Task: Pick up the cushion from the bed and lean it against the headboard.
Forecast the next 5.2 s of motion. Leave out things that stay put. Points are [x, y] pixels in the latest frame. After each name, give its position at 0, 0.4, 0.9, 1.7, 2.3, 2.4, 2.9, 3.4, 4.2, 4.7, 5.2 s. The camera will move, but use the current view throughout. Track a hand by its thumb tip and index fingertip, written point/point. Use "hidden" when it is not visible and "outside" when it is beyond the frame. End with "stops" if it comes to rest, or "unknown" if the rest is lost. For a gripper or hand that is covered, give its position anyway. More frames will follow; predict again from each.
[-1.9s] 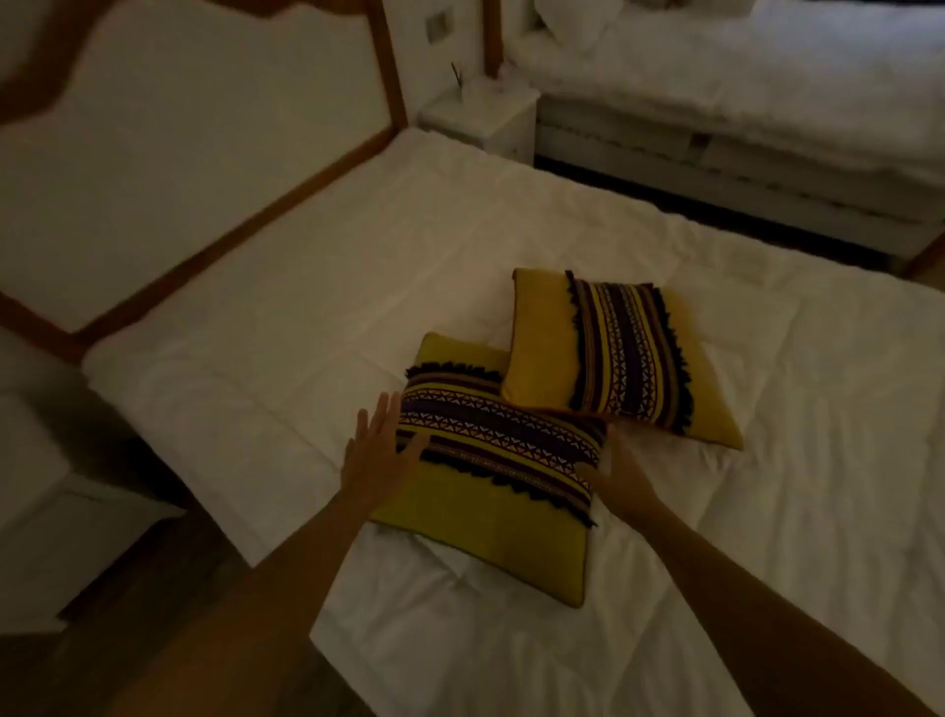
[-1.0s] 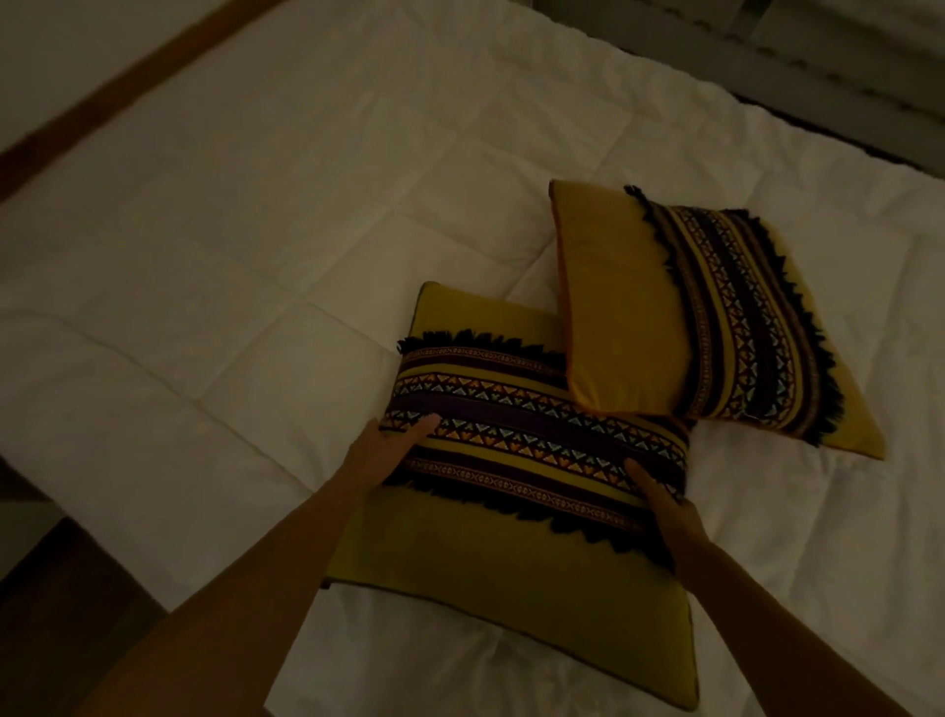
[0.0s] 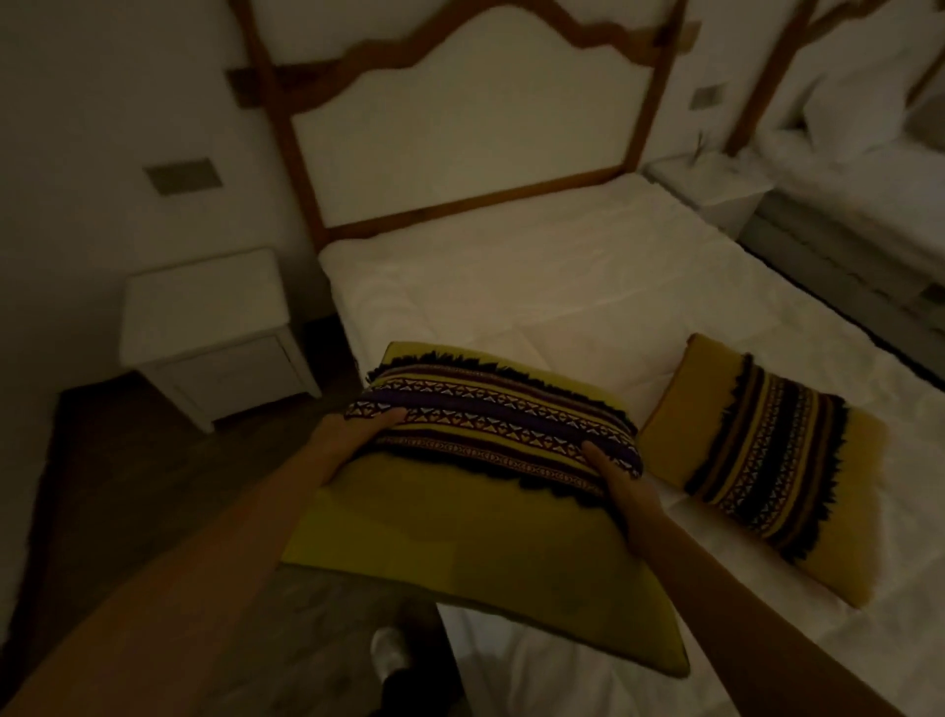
olive-green cushion with patterned band: [490, 466] [405, 392] [353, 220] [393, 163] [407, 174] [410, 189] [422, 180] [428, 197] [430, 189] [430, 185] [430, 179]
left hand: [405, 409]/[360, 418] [277, 354]/[275, 373] [223, 200]/[233, 212] [335, 153]/[332, 158] [378, 192]/[362, 185] [384, 199]/[365, 195] [398, 181]/[379, 176] [412, 196]/[395, 190] [407, 192]/[389, 180] [408, 182]/[391, 179] [413, 177]/[373, 169]
right hand: [581, 446]/[595, 466] [491, 368]/[523, 373] [442, 204]/[486, 201] [473, 131]/[471, 148] [474, 139]/[468, 147] [477, 158]/[475, 169] [491, 156]/[491, 168] [494, 171]/[496, 181] [490, 175]/[494, 186] [490, 168]/[497, 171] [478, 159]/[491, 153]

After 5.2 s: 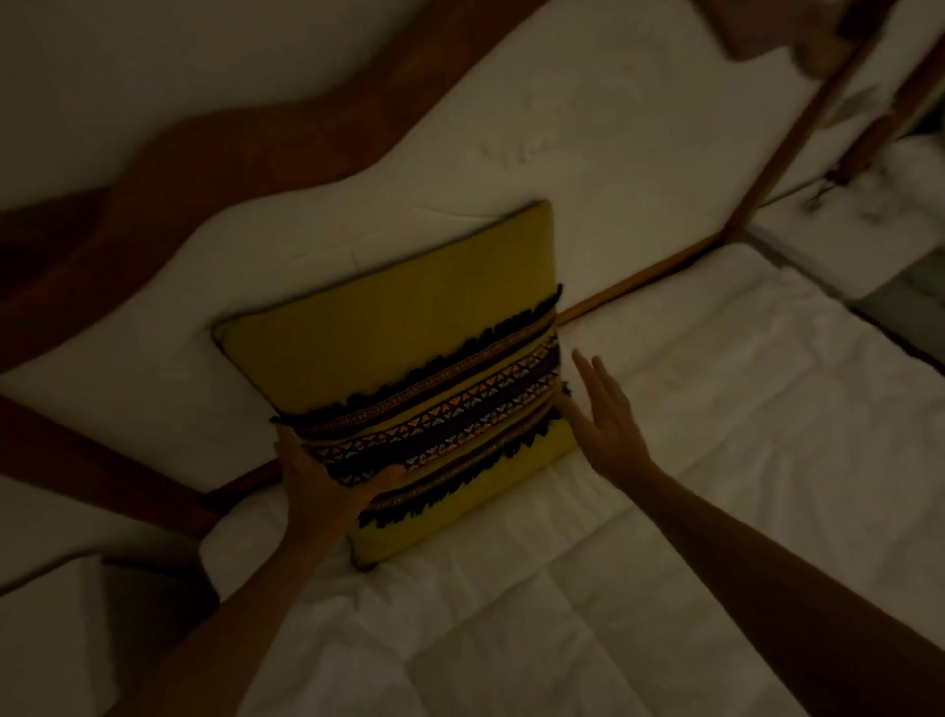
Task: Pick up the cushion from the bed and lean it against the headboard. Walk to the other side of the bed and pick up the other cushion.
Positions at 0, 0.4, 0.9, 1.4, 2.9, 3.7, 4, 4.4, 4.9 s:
left hand: [397, 467]/[288, 420] [586, 710]/[464, 511] unknown
right hand: [559, 392]/[578, 353] outside/[917, 600] unknown

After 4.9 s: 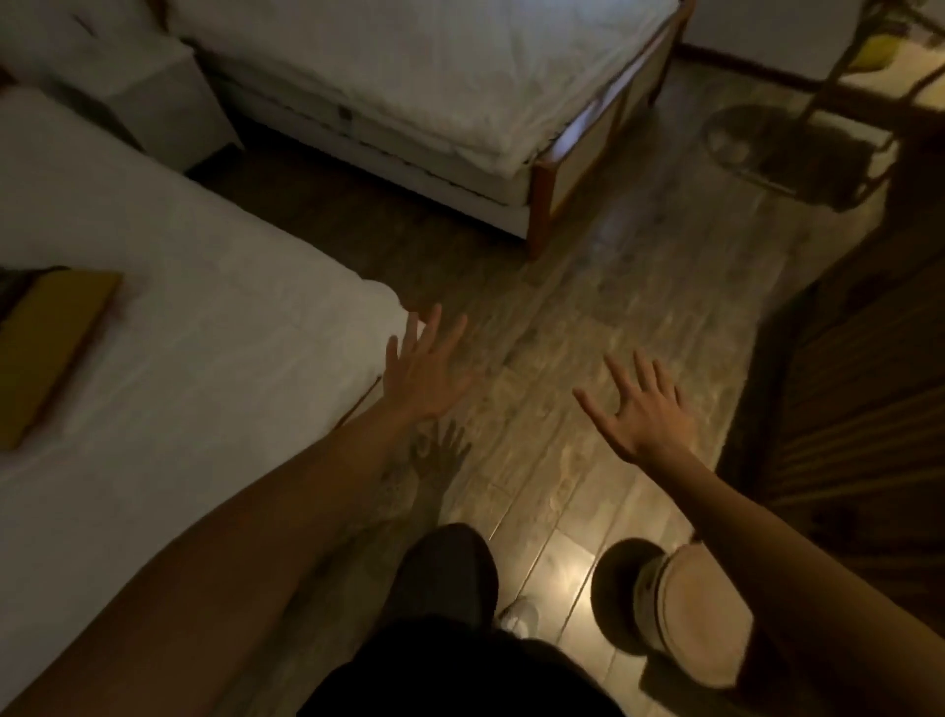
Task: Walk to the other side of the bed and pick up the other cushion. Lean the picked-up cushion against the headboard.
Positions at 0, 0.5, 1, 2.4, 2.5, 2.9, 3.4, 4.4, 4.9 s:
mustard-yellow cushion with patterned band: [44, 340] [44, 340] [44, 340] [44, 340] [44, 340] [44, 340] [44, 340] outside [48, 255]
left hand: [482, 366]/[460, 315] [448, 214]/[420, 192] [389, 129]/[354, 117] [8, 67]/outside outside [19, 150]/outside [31, 259]/[48, 297] [15, 224]/[51, 263] outside/[3, 241]
right hand: [583, 387]/[613, 349] [539, 181]/[548, 162] [443, 84]/[441, 70] [31, 29]/outside [18, 35]/outside [13, 104]/outside [21, 211]/[20, 227] outside [4, 202]/[11, 220]

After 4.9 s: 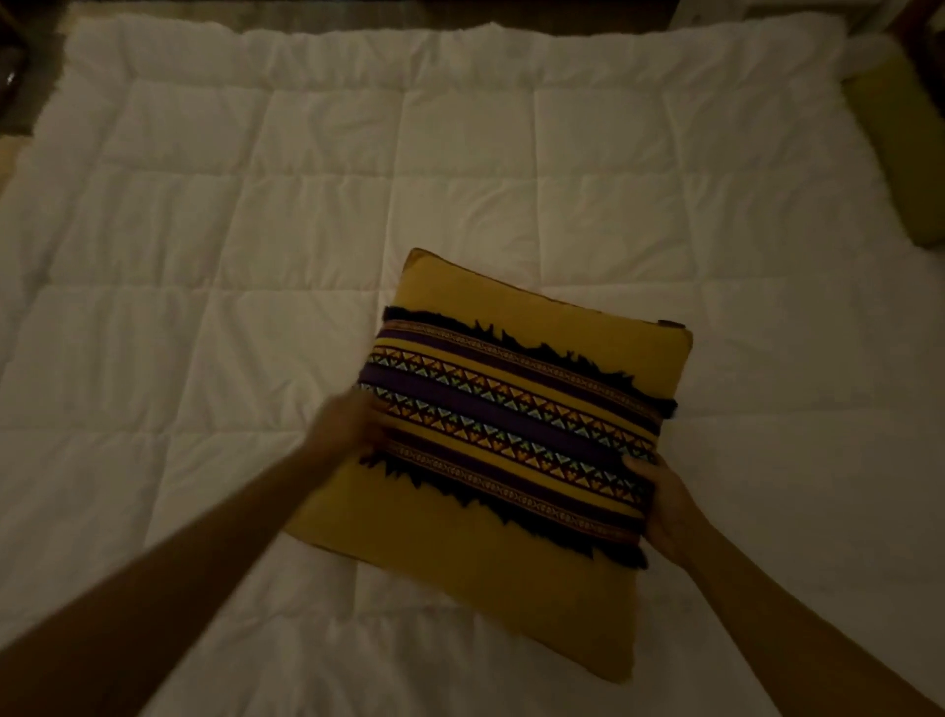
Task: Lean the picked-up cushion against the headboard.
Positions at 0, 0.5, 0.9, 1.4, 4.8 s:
mustard-yellow cushion with patterned band: [502, 436] [494, 430] [700, 396] outside hidden
left hand: [524, 386]/[519, 401] [418, 366]/[395, 396] [633, 314]/[574, 324] outside unknown
right hand: [618, 456]/[612, 440] [619, 420]/[606, 431] outside/[919, 448] unknown

